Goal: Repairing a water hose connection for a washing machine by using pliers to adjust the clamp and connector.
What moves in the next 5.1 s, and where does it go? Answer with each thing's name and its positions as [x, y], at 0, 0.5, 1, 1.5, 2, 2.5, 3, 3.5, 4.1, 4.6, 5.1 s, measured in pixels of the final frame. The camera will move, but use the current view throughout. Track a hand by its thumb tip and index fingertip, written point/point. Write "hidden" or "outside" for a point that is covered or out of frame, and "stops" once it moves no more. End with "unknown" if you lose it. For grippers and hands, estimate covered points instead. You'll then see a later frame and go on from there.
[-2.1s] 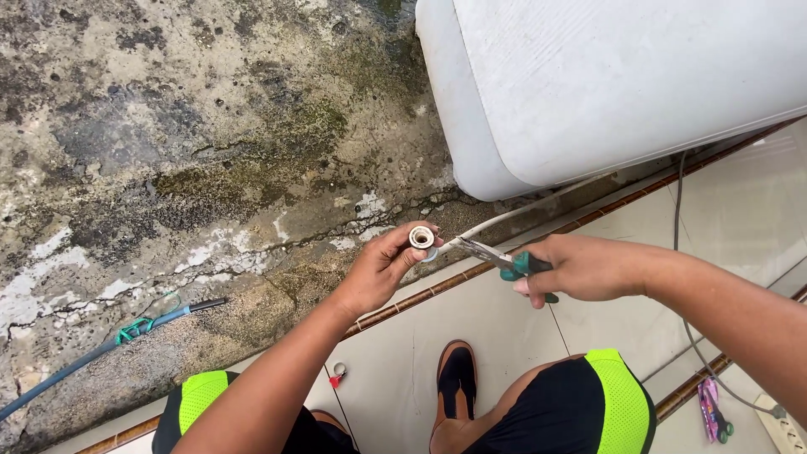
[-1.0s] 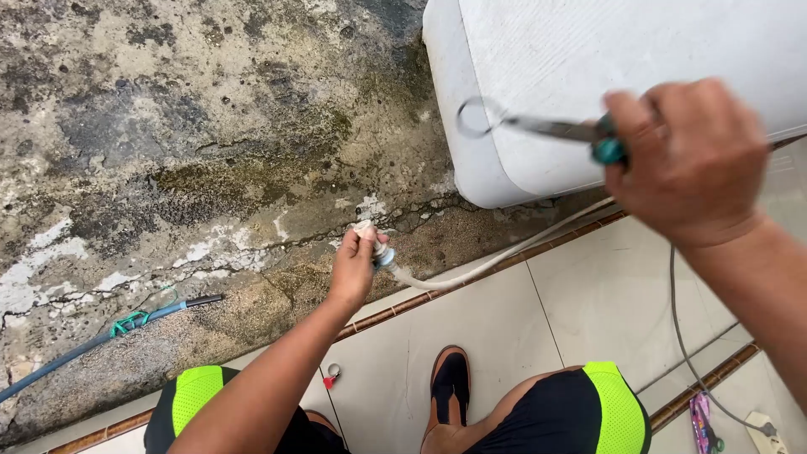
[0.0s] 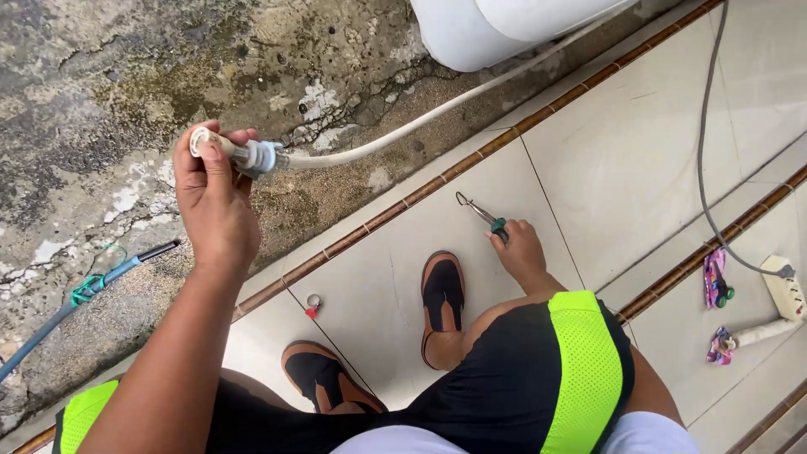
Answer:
dark wire clamp loop: [463, 199] [459, 218] stops
metal hose clamp with red key: [313, 305] [313, 305] [325, 302] [338, 299] [404, 129] [415, 128] [426, 159] [442, 157] [440, 151] [435, 143] [427, 146]
white inlet hose with connector: [252, 156] [211, 138] [221, 130] [267, 112] [344, 118] [388, 134] [406, 142] [412, 136] [423, 143] [430, 147] [427, 154]
left hand: [204, 144]/[211, 125] [160, 134]/[165, 105] [235, 123]/[219, 94] [263, 118]/[290, 84] [350, 130]/[354, 81] [389, 145]/[405, 98] [408, 157]/[408, 98] [411, 155]/[410, 104] [423, 165]/[427, 118] [435, 169]/[435, 124] [438, 176]/[431, 138]
right hand: [491, 235]/[505, 240] [499, 229]/[504, 220] [333, 312]/[325, 318] [349, 292]/[340, 293] [451, 135]/[441, 93] [449, 128]/[443, 97] [416, 182]/[428, 121] [440, 159]/[436, 123] [454, 138]/[452, 120] [443, 169]/[441, 121] [431, 169]/[423, 129]

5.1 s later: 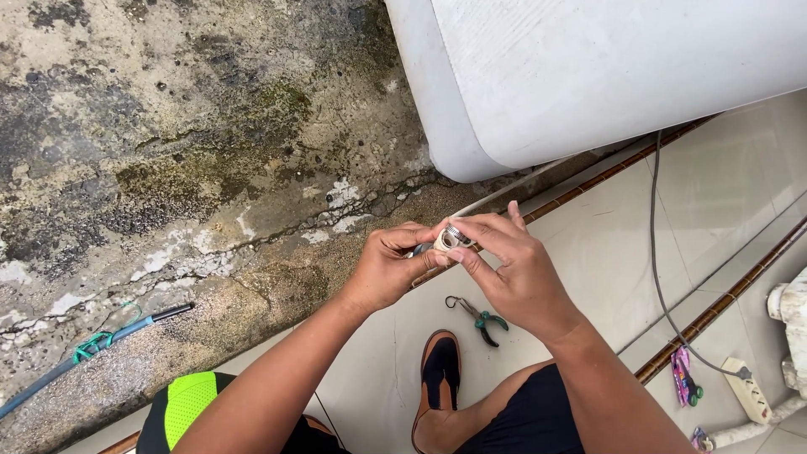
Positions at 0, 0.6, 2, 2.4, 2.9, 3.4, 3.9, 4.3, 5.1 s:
metal hose clamp with red key: [455, 236] [465, 235] [438, 211] [451, 227] [456, 239] [445, 241] [437, 228] stops
white inlet hose with connector: [443, 242] [452, 246] [424, 235] [437, 235] [430, 231] [400, 243] [388, 234] stops
left hand: [450, 259]/[447, 231] [468, 263]/[460, 234] [429, 228]/[427, 202] [445, 242]/[442, 212] [426, 239]/[440, 208] [441, 249]/[438, 224] [432, 232]/[427, 220] stops
right hand: [452, 252]/[448, 224] [457, 248]/[456, 227] [449, 224]/[439, 206] [457, 237]/[444, 219] [460, 249]/[461, 238] [454, 253]/[452, 241] [449, 239]/[444, 234] [448, 236]/[446, 235] [452, 231]/[445, 231]

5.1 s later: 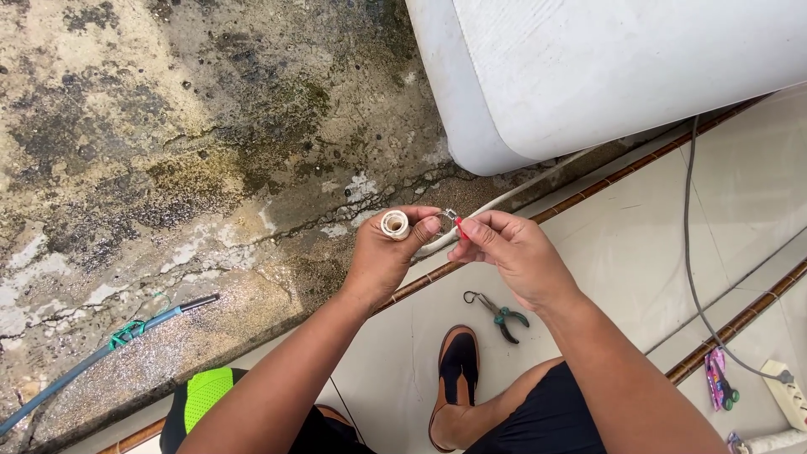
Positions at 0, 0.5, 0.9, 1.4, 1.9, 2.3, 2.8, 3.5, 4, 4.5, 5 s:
metal hose clamp with red key: [451, 219] [469, 219] [462, 245] [462, 284] [460, 297] [460, 303] [469, 293] [490, 270] [471, 278] [475, 270] [464, 251]
white inlet hose with connector: [396, 226] [419, 233] [434, 253] [444, 279] [444, 291] [445, 296] [449, 286] [471, 272] [452, 277] [455, 269] [417, 252]
left hand: [444, 220]/[435, 210] [455, 254]/[442, 213] [431, 270]/[429, 240] [447, 302]/[452, 268] [442, 306]/[458, 274] [439, 313]/[457, 281] [452, 305]/[454, 278] [472, 282]/[490, 277] [462, 288]/[472, 281] [461, 279]/[474, 269] [457, 254]/[451, 236]
right hand: [464, 223]/[458, 223] [470, 235]/[466, 205] [467, 259]/[461, 229] [467, 296]/[457, 270] [458, 313]/[452, 278] [454, 317]/[449, 286] [461, 318]/[461, 279] [490, 294]/[491, 256] [465, 298]/[466, 268] [472, 289]/[472, 256] [458, 260]/[455, 241]

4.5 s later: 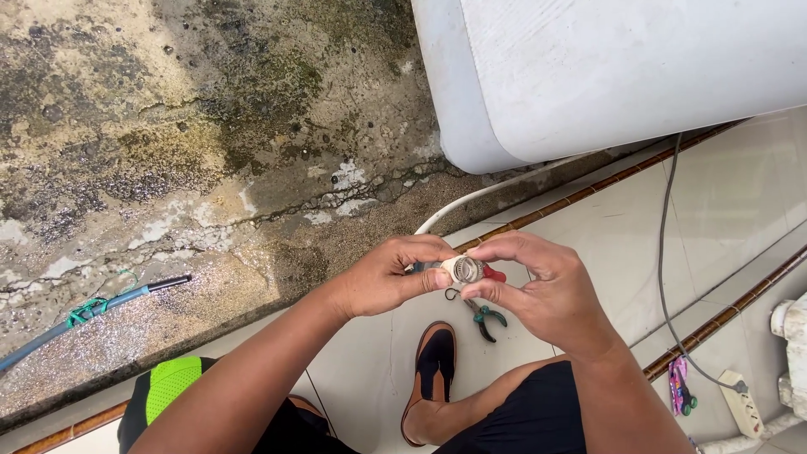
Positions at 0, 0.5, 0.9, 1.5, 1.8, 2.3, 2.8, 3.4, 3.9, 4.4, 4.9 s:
metal hose clamp with red key: [472, 270] [460, 250] [454, 235] [451, 233] [453, 236] [452, 233] [454, 237] [449, 240] [448, 241] [446, 243] [443, 235]
white inlet hose with connector: [450, 267] [410, 247] [402, 237] [396, 237] [397, 239] [396, 237] [397, 239] [398, 241] [397, 240] [393, 240] [385, 238]
left hand: [455, 278]/[469, 268] [452, 252]/[447, 233] [443, 244]/[436, 229] [443, 246]/[435, 230] [444, 246]/[434, 230] [443, 245]/[435, 230] [443, 247]/[435, 231] stops
right hand: [467, 290]/[469, 256] [454, 259]/[453, 239] [476, 237]/[467, 220] [471, 238]/[468, 232] [481, 222]/[463, 262] [465, 249]/[465, 241] [461, 252]/[464, 225] [471, 237]/[461, 251] [464, 246]/[463, 242] [468, 236]/[456, 267] [472, 235]/[459, 228]

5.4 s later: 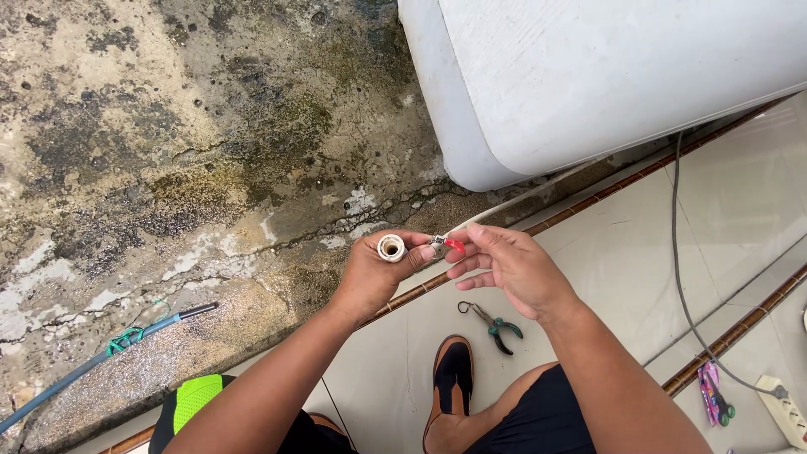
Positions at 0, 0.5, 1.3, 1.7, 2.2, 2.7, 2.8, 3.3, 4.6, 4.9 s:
metal hose clamp with red key: [441, 243] [438, 241] [428, 237] [434, 220] [412, 217] [376, 238] [398, 244] [444, 248] [227, 243] [206, 257]
white inlet hose with connector: [391, 248] [389, 244] [383, 242] [358, 231] [333, 258] [314, 291] [296, 271] stops
blue hose with black tip and green tie: [125, 340] [125, 340] [125, 340] [125, 340] [125, 340] [125, 340] [125, 340] [121, 341] [38, 453] [37, 452]
left hand: [438, 252]/[429, 241] [432, 248]/[423, 236] [424, 242]/[415, 232] [394, 223]/[395, 215] [363, 240]/[362, 246] [338, 298]/[318, 277] [269, 316]/[264, 295] [194, 331]/[184, 327] [154, 317]/[141, 322] [159, 314]/[146, 320]
right hand: [466, 238]/[450, 244] [460, 242]/[447, 238] [445, 237]/[436, 232] [449, 232]/[452, 225] [421, 218]/[424, 218] [386, 237]/[388, 237] [410, 243]/[410, 243] [453, 247]/[455, 248] [235, 255]/[251, 244] [208, 268]/[226, 261]

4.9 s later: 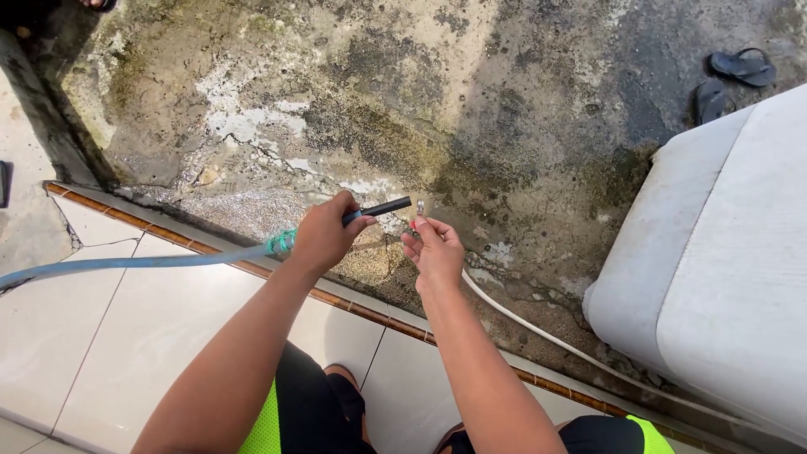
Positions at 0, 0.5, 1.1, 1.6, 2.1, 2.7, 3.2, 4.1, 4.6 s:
metal hose clamp with red key: [420, 211] [370, 218] [351, 230] [208, 260] hidden hidden hidden hidden hidden
blue hose with black tip and green tie: [281, 243] [273, 249] [233, 250] [75, 252] hidden hidden hidden hidden hidden
left hand: [371, 221]/[358, 215] [363, 228]/[362, 206] [357, 236]/[358, 218] [236, 261]/[222, 239] unknown
right hand: [416, 219]/[427, 223] [374, 228]/[379, 224] [367, 230]/[363, 227] [276, 242]/[267, 241] unknown

